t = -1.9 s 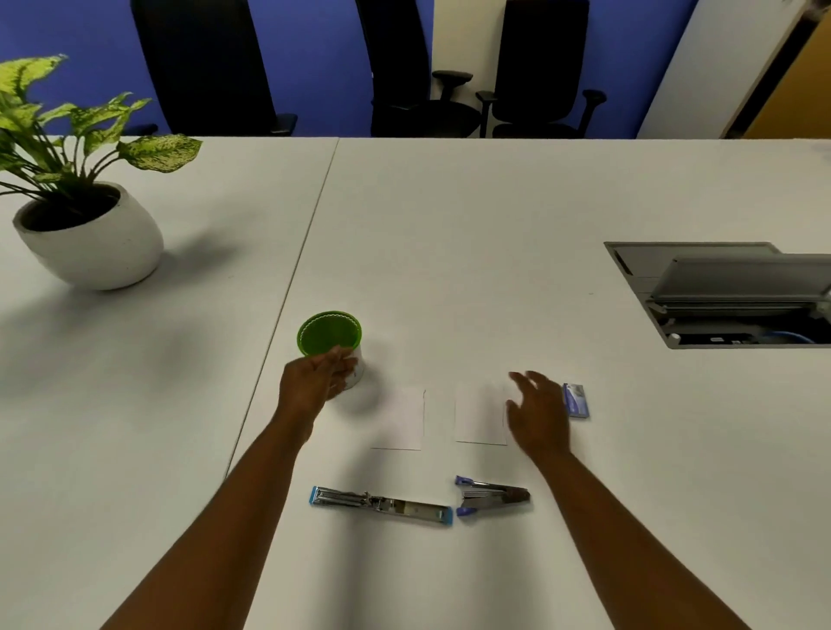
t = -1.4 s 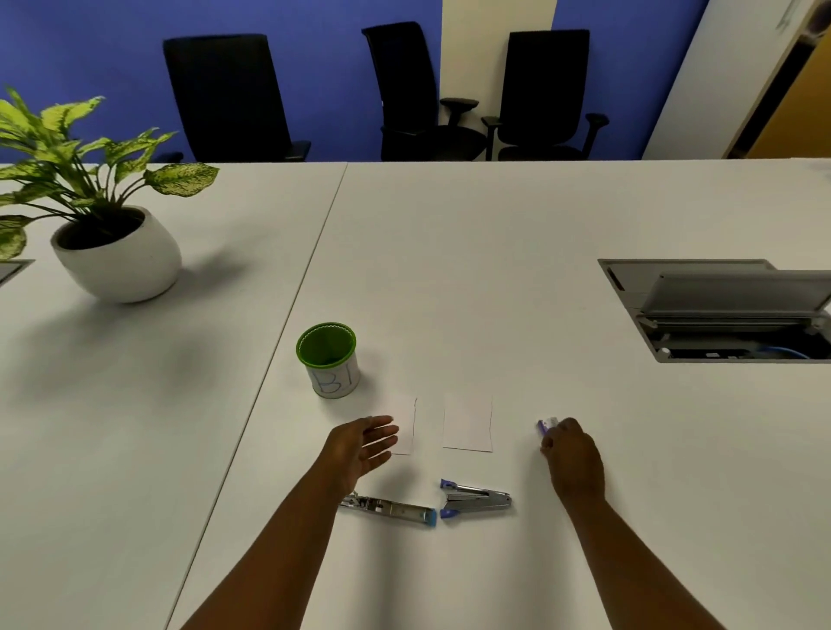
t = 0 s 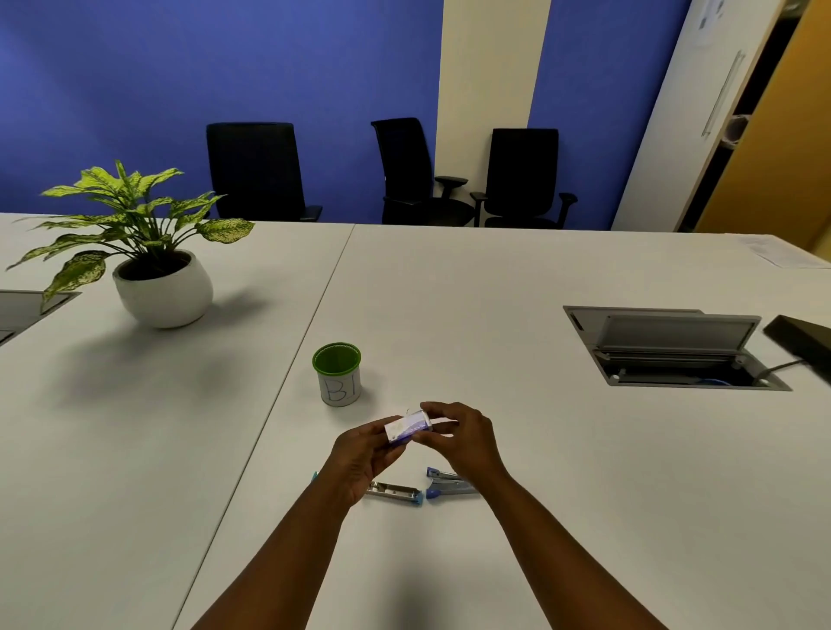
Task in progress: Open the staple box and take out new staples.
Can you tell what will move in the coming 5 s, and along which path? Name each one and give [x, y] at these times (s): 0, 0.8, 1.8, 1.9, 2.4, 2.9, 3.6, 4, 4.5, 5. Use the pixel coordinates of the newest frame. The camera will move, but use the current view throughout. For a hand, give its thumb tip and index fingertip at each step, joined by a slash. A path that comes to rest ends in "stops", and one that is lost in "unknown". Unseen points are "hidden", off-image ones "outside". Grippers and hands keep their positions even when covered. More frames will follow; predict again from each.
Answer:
small blue staple box: [408, 426] [409, 430] [414, 433] [414, 434] [417, 438] [420, 444] [404, 446] [391, 484] [380, 536] [373, 535]
strip of staples: hidden hidden hidden hidden hidden hidden [451, 445] [453, 480] [449, 543] [443, 542]
left hand: [393, 430]/[403, 421] [387, 433]/[398, 424] [392, 434]/[400, 426] [393, 434]/[401, 426] [398, 437]/[405, 430] [402, 441]/[409, 434] [379, 452]/[388, 442] [368, 488]/[380, 476] [361, 533]/[373, 524] [341, 523]/[353, 519]
right hand: [413, 430]/[422, 403] [443, 422]/[438, 415] [450, 415]/[448, 418] [441, 416]/[450, 420] [438, 424]/[453, 430] [437, 426]/[458, 432] [455, 435]/[460, 449] [455, 483]/[462, 486] [451, 533]/[446, 533] [458, 527]/[437, 514]

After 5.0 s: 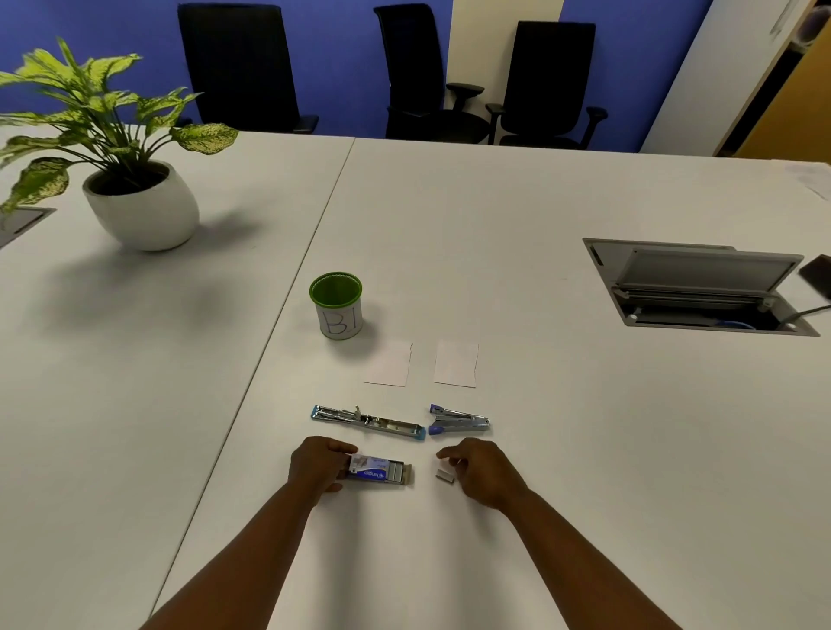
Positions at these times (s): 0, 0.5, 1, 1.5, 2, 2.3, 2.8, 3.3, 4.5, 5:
small blue staple box: [375, 469] [378, 470] [378, 470] [374, 469] [372, 468] [376, 468] [386, 447] [395, 439] [511, 366] [511, 364]
left hand: [343, 456]/[355, 452] [366, 428]/[370, 424] [384, 435]/[388, 429] [367, 478]/[369, 452] [370, 479]/[369, 456] [370, 478]/[369, 455] [385, 462]/[380, 437] [398, 452]/[393, 425] [310, 398]/[314, 382] [300, 403]/[308, 384]
right hand: [460, 464]/[440, 449] [432, 462]/[429, 444] [457, 453]/[449, 447] [400, 467]/[395, 453] [396, 470]/[397, 453] [414, 449]/[415, 452] [409, 441]/[412, 440] [412, 432]/[414, 434] [513, 366]/[515, 377] [516, 372]/[526, 375]

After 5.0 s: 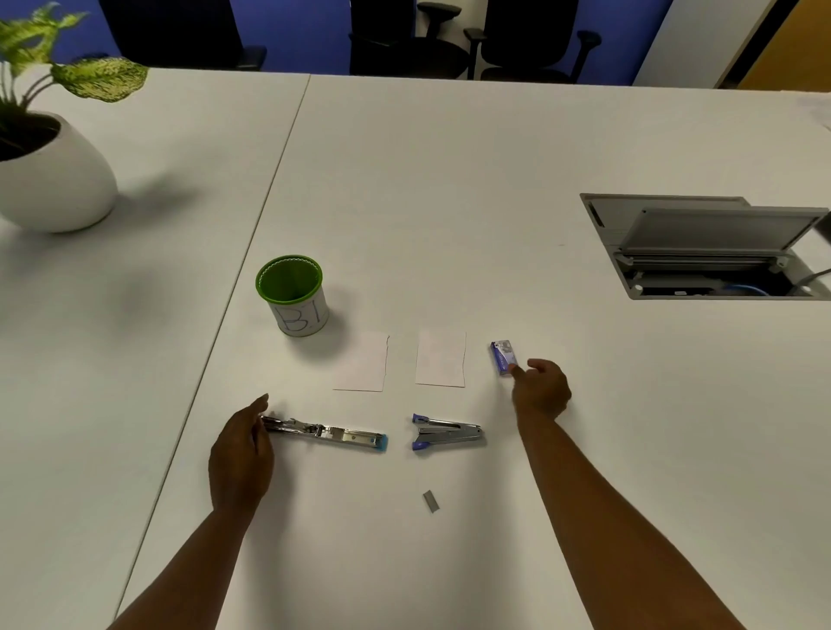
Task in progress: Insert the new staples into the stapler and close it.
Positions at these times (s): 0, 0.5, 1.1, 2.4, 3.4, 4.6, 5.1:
strip of staples: [431, 501] hidden hidden hidden [398, 386] hidden hidden
metal stapler with light blue tips: [325, 433] [310, 430] [317, 420] [288, 422] [337, 452] [349, 454] [349, 460]
left hand: [254, 425]/[264, 399] [233, 428]/[240, 403] [263, 412]/[271, 403] [249, 400]/[251, 396] [303, 458]/[305, 413] [356, 476]/[349, 437] [353, 484]/[345, 442]
right hand: [511, 366]/[522, 368] [350, 451]/[355, 423] [361, 429]/[352, 421] [436, 500]/[425, 488] [403, 398]/[395, 383] [353, 435]/[361, 412] [367, 444]/[361, 433]

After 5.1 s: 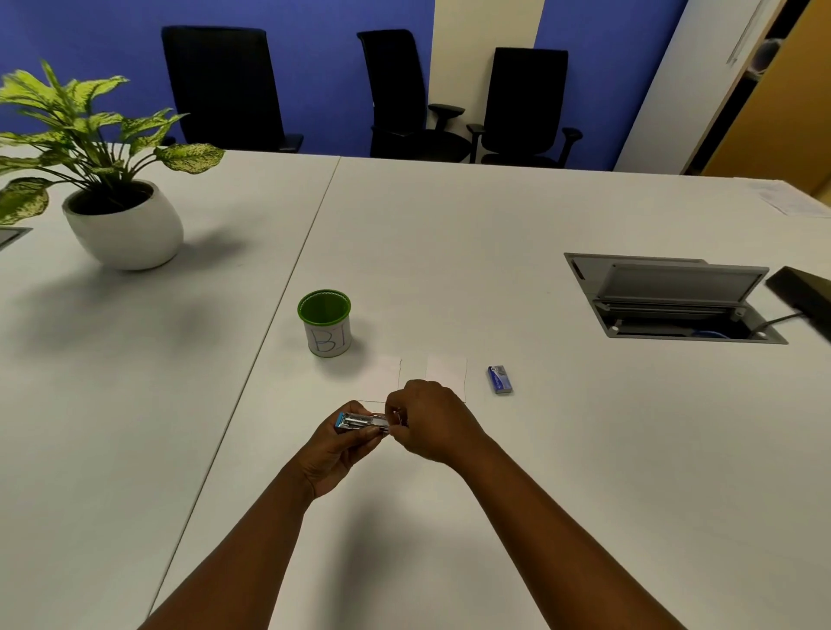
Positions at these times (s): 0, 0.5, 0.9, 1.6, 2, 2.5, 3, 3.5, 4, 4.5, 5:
metal stapler with light blue tips: [378, 422] [382, 421] [389, 419] [394, 422] [406, 427] [418, 431] [413, 425] [417, 426] [412, 446] [423, 441] [399, 411]
left hand: [381, 438]/[370, 423] [383, 436]/[371, 421] [379, 426]/[370, 413] [381, 423]/[372, 412] [385, 423]/[373, 410] [395, 412]/[387, 403] [381, 414]/[382, 401] [388, 421]/[390, 405] [395, 411]/[388, 405] [391, 417]/[395, 399] [361, 410]/[363, 389]
right hand: [389, 420]/[384, 414] [388, 419]/[365, 404] [386, 406]/[384, 397] [387, 401]/[379, 396] [390, 400]/[382, 385] [390, 401]/[386, 395] [399, 388]/[395, 384] [394, 410]/[395, 414] [389, 401]/[381, 402] [394, 397]/[390, 391] [442, 405]/[417, 408]

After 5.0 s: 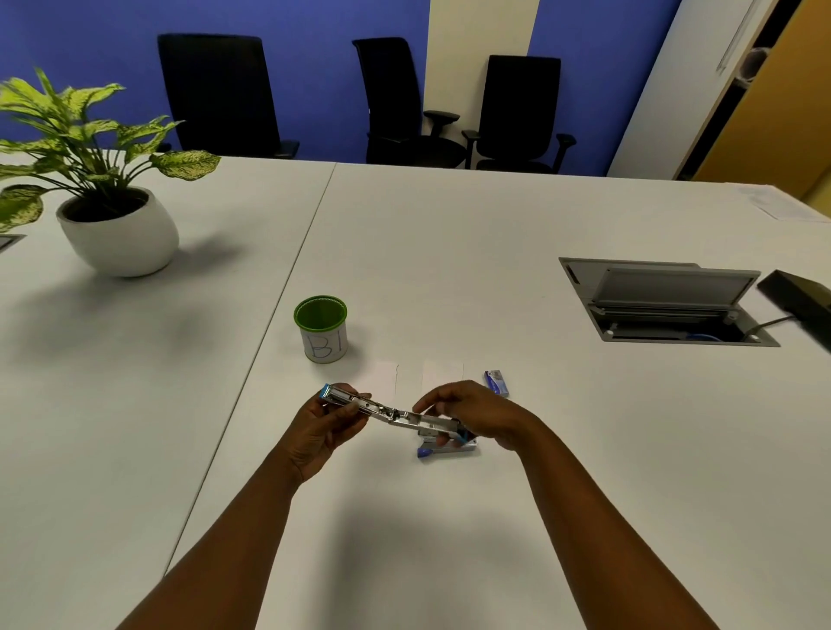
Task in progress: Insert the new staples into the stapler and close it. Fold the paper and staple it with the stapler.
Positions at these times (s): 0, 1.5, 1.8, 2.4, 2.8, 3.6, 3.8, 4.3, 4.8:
metal stapler with light blue tips: [396, 417] [405, 431] [386, 443] [358, 453] [371, 457] stops
small white paper sheet: [377, 381] [377, 381] [377, 381] [377, 381] [377, 381] [375, 399] [375, 398] [373, 381] [374, 391]
left hand: [357, 417]/[359, 395] [325, 478]/[302, 419] [316, 507]/[292, 424] [324, 492]/[291, 420] [318, 474]/[286, 420] [301, 457]/[291, 427] [302, 457]/[290, 420] [310, 454]/[285, 422] [371, 387]/[374, 386]
right hand: [439, 410]/[413, 414] [378, 444]/[396, 427] [362, 464]/[377, 439] [340, 475]/[350, 440] [361, 420]/[364, 398] [372, 422]/[379, 405] [391, 420]/[381, 403] [396, 380]/[393, 360] [391, 366]/[396, 371]

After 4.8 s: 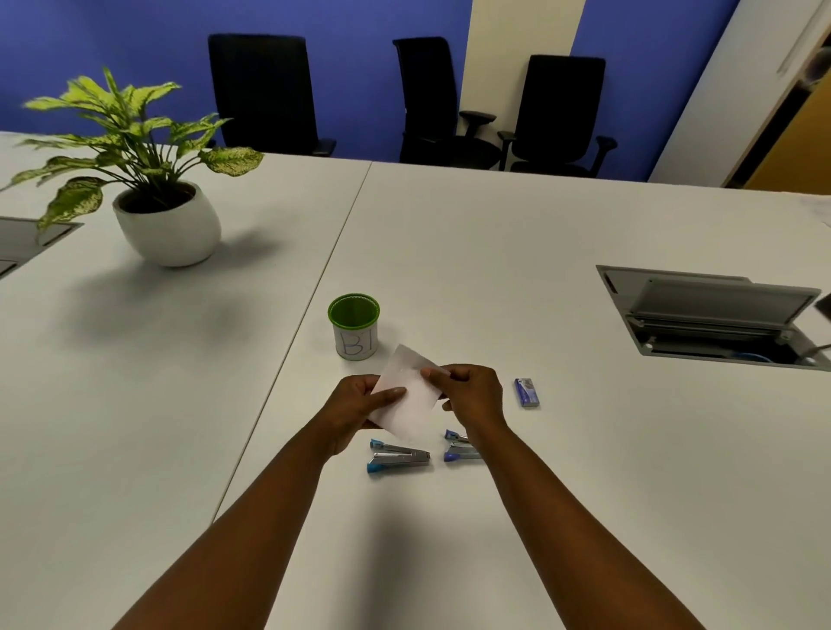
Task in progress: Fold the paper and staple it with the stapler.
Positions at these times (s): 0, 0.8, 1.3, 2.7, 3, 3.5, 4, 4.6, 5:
metal stapler with light blue tips: [397, 457] [397, 457] [397, 457] [397, 457] [397, 457] [397, 457] [397, 457] [397, 440] [406, 432]
small white paper sheet: [406, 392] [409, 405] [410, 405] [412, 419] [419, 426] [394, 417] [373, 392] [361, 391] [379, 381]
left hand: [403, 388]/[405, 387] [393, 355]/[410, 383] [407, 383]/[410, 390] [415, 384]/[416, 394] [423, 380]/[425, 397] [404, 377]/[402, 391] [369, 391]/[366, 399] [357, 391]/[353, 397] [380, 386]/[373, 391]
right hand: [424, 368]/[428, 373] [441, 396]/[425, 386] [440, 397]/[425, 383] [439, 435]/[422, 407] [417, 402]/[425, 407] [412, 426]/[411, 430] [407, 431]/[414, 428] [393, 446]/[396, 422] [410, 400]/[383, 421]

